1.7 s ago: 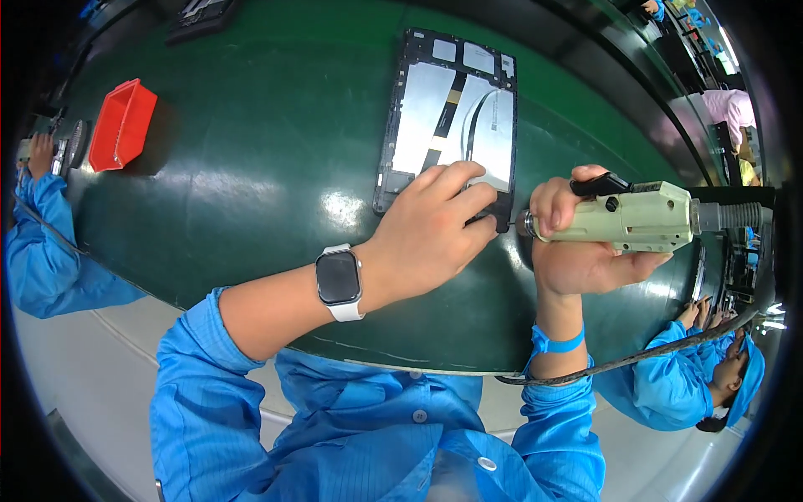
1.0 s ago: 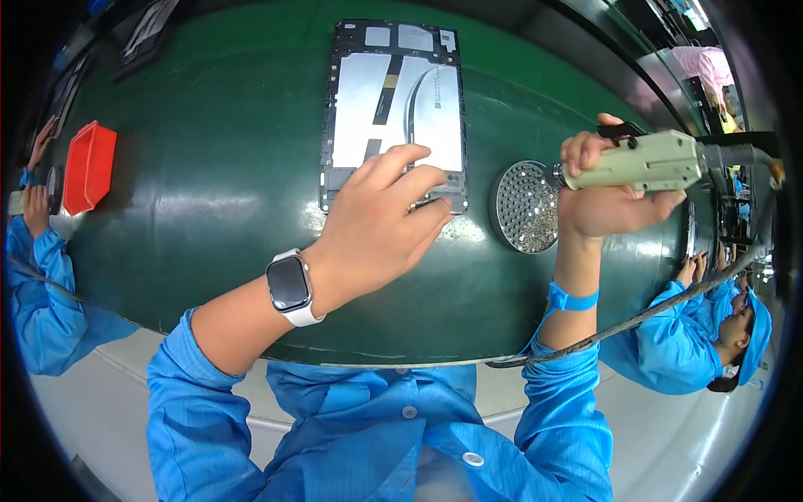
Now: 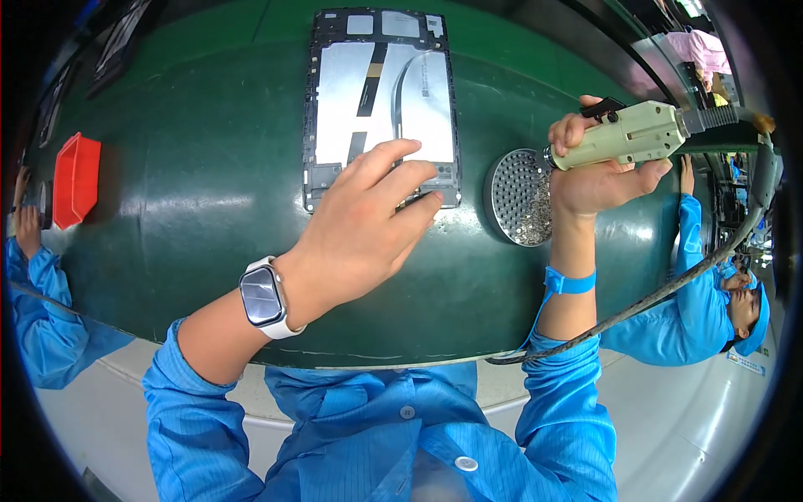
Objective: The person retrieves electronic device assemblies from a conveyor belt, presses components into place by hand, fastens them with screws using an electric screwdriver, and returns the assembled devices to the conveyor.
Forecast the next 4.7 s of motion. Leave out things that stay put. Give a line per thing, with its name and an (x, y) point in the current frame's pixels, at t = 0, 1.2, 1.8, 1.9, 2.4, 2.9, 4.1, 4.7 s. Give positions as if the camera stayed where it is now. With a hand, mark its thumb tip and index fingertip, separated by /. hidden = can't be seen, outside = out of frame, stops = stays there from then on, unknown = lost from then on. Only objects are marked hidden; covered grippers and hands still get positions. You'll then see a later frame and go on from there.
black tablet assembly with silver panel: (383, 103) (342, 95) (355, 85) (369, 86) (384, 86) (397, 91) outside outside
pale green electric screwdriver: (621, 137) (591, 157) (598, 170) (611, 188) (607, 208) (606, 213) (612, 160) (593, 183)
left hand: (416, 222)/(430, 203) (418, 216)/(419, 189) (410, 204)/(424, 181) (410, 212)/(423, 187) (392, 212)/(403, 189) (388, 214)/(396, 193) (281, 20)/(281, 2) (398, 137)/(401, 116)
right hand: (671, 171)/(589, 97) (654, 225)/(486, 102) (662, 215)/(552, 118) (667, 232)/(575, 136) (671, 250)/(574, 142) (674, 254)/(577, 142) (665, 205)/(588, 111) (637, 215)/(564, 137)

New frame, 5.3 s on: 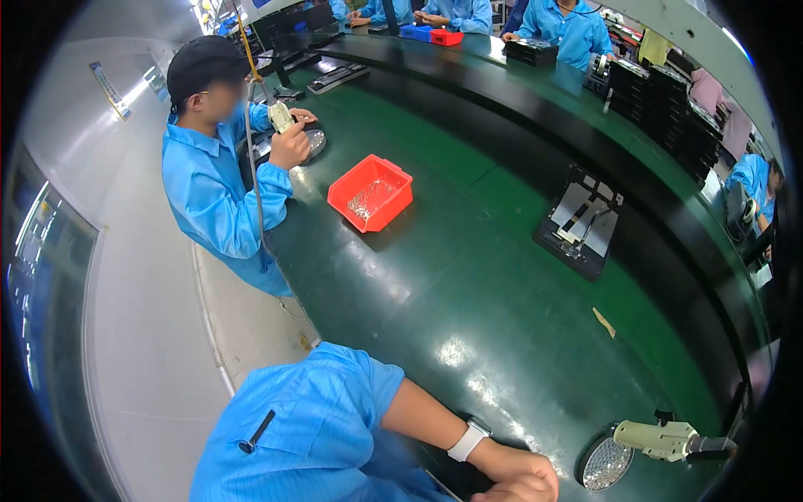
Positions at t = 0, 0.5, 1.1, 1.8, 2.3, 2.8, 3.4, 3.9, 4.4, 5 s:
round metal screw tray: (607, 462) (607, 462) (607, 462) (607, 462) (607, 462) (607, 462) (607, 462) (628, 481) (630, 476) (628, 474)
left hand: (535, 499)/(539, 501) outside outside outside outside outside (571, 488)/(566, 490) (566, 492)/(560, 495) stops
right hand: outside/(489, 497) (448, 473)/(440, 460) (408, 494)/(400, 483) (410, 498)/(395, 486) (415, 498)/(398, 486) (452, 501)/(445, 490) (594, 498)/(641, 484) (581, 487)/(638, 466) (553, 497)/(604, 466) (569, 497)/(608, 464)

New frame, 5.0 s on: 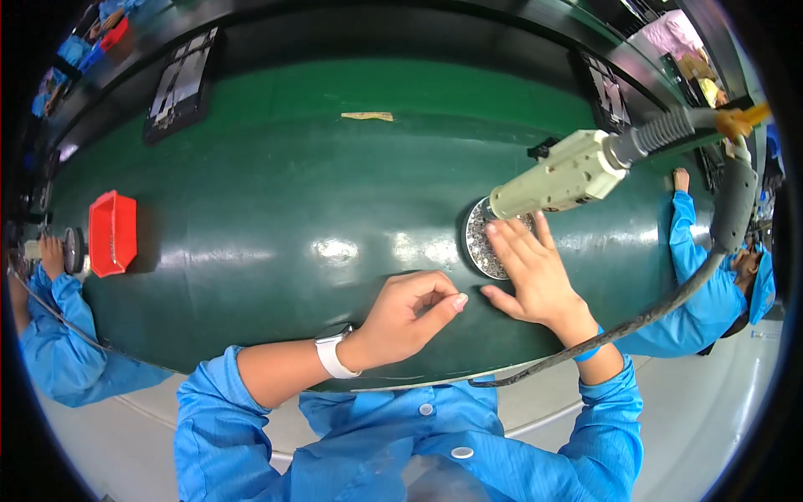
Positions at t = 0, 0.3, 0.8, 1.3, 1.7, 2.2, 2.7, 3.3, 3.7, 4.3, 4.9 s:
round metal screw tray: (499, 237) (506, 234) (517, 235) (516, 233) (520, 229) (514, 233) (525, 236) (521, 235) (523, 240) (521, 229) (528, 229)
right hand: (488, 293)/(491, 231) (481, 305)/(486, 245) (501, 258)/(548, 190) (495, 289)/(505, 226) (492, 296)/(501, 230) (503, 259)/(520, 196) (494, 311)/(498, 252) (501, 291)/(511, 228) (495, 276)/(516, 213) (492, 297)/(495, 238) (512, 257)/(538, 200)

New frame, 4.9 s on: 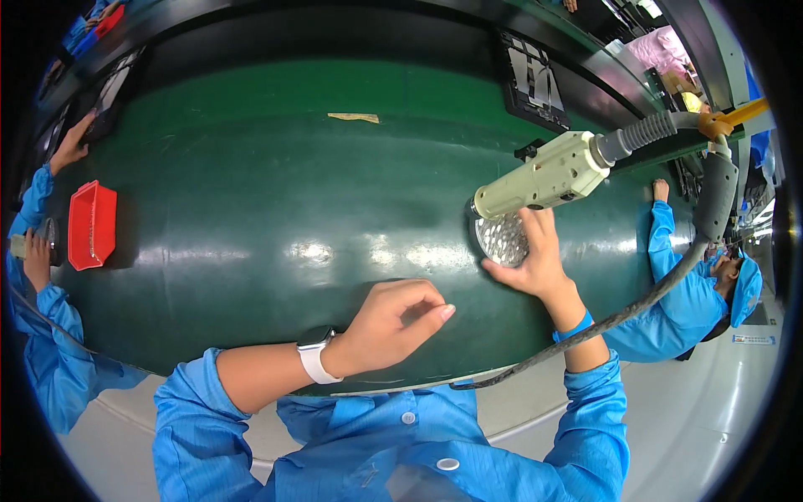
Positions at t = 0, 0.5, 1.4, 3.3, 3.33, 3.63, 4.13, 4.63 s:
left hand: (446, 312)/(441, 316) (446, 313)/(437, 317) (443, 314)/(438, 318) (438, 315)/(434, 318) (438, 314)/(432, 318) (438, 315)/(434, 318) (515, 478)/(525, 473) (534, 470)/(567, 439)
right hand: (488, 261)/(514, 204) (472, 288)/(491, 224) (472, 305)/(489, 234) (482, 265)/(501, 216) (477, 267)/(494, 217) (485, 284)/(504, 230) (483, 294)/(500, 240) (474, 268)/(495, 214)

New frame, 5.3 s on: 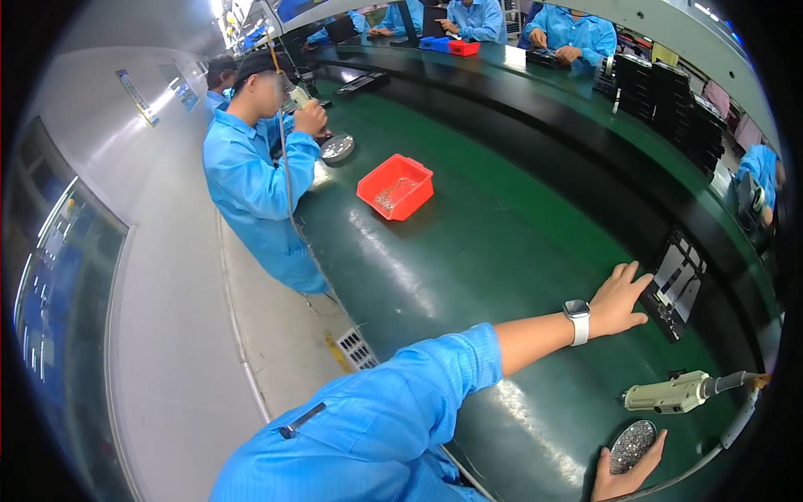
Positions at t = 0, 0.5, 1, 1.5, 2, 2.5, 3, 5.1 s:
black tablet assembly with silver panel: (675, 281) (679, 276) (642, 287) (596, 332) (592, 331) (592, 332) (591, 330) (610, 338)
left hand: (642, 314)/(650, 276) (661, 314)/(665, 268) (619, 283)/(621, 265) (550, 342)/(562, 320) (550, 344)/(562, 322) (554, 348)/(563, 324) (555, 348)/(564, 324) (555, 403)/(575, 394)
right hand: (602, 453)/(663, 430) (597, 455)/(659, 429) (593, 459)/(650, 428) (598, 461)/(641, 434) (591, 459)/(632, 430) (584, 465)/(623, 437) (600, 464)/(645, 434) (597, 455)/(653, 438)

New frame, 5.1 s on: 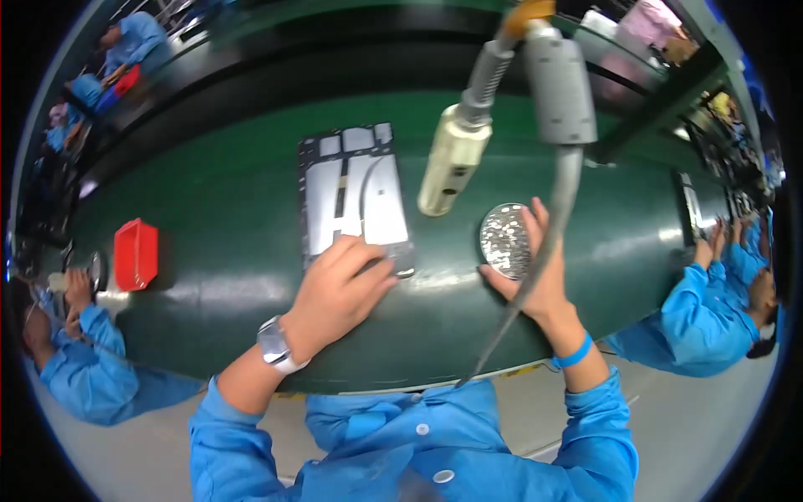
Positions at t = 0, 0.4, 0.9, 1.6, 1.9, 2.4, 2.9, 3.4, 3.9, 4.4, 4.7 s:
black tablet assembly with silver panel: (354, 196) (345, 208) (347, 208) (346, 208) (342, 210) (343, 209) (347, 212) stops
round metal screw tray: (512, 241) (488, 263) (496, 254) (483, 254) (485, 245) (482, 242) (479, 236) (486, 249) (493, 251) (486, 245) (481, 234)
left hand: (386, 285)/(388, 264) (391, 288)/(392, 272) (388, 287)/(396, 274) (389, 292)/(398, 277) (384, 292)/(394, 276) (382, 291)/(393, 276) (382, 301)/(388, 278) stops
right hand: (490, 269)/(523, 209) (477, 293)/(491, 231) (480, 286)/(499, 224) (471, 289)/(489, 221) (471, 300)/(476, 237) (467, 314)/(476, 242) (460, 269)/(483, 206) (463, 289)/(502, 212) (463, 302)/(514, 210) (464, 294)/(506, 204) (473, 276)/(486, 197)

